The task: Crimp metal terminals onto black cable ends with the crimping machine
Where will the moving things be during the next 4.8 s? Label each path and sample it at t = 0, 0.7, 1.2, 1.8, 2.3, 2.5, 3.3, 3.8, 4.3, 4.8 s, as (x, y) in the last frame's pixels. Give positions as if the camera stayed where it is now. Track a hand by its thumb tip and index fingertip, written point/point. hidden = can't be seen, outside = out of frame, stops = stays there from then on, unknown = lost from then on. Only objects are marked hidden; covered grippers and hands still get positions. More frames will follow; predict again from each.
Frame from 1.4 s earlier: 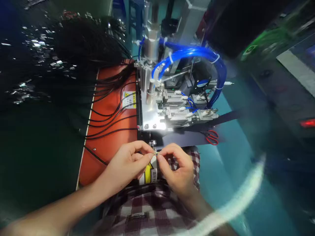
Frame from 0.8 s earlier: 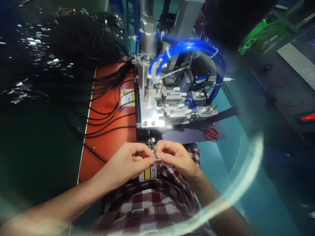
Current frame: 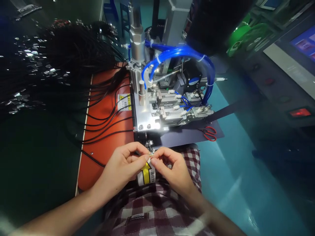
black cable with colored wire ends: (95, 160) (95, 161) (95, 162) (95, 161) (95, 162) (94, 162) (95, 161) (102, 146) (105, 146) (106, 146)
left hand: (151, 155)/(149, 160) (152, 155)/(149, 161) (152, 153)/(149, 161) (152, 154)/(149, 162) (153, 156)/(149, 163) (153, 155)/(149, 162) (153, 157)/(151, 163) (142, 147)/(147, 145) (141, 149)/(149, 144) (140, 149)/(149, 143)
right hand: (152, 159)/(154, 162) (152, 156)/(155, 159) (154, 154)/(154, 156) (153, 153)/(156, 158) (154, 156)/(155, 161) (153, 156)/(154, 159) (154, 154)/(155, 159) (156, 141)/(157, 146) stops

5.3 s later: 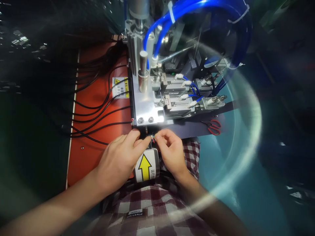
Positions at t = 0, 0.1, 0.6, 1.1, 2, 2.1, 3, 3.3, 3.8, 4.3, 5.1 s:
right hand: (155, 135)/(156, 140) (156, 135)/(157, 140) (156, 135)/(157, 142) (157, 139)/(156, 145) (155, 131)/(154, 138) (155, 130)/(154, 136) (155, 132)/(155, 138) (158, 130)/(157, 137) (154, 130)/(155, 139) stops

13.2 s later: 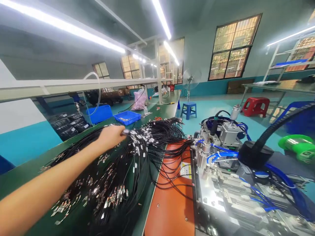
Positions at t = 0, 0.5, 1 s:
left hand: (126, 136)/(123, 134) (113, 132)/(109, 132) (114, 136)/(113, 137)

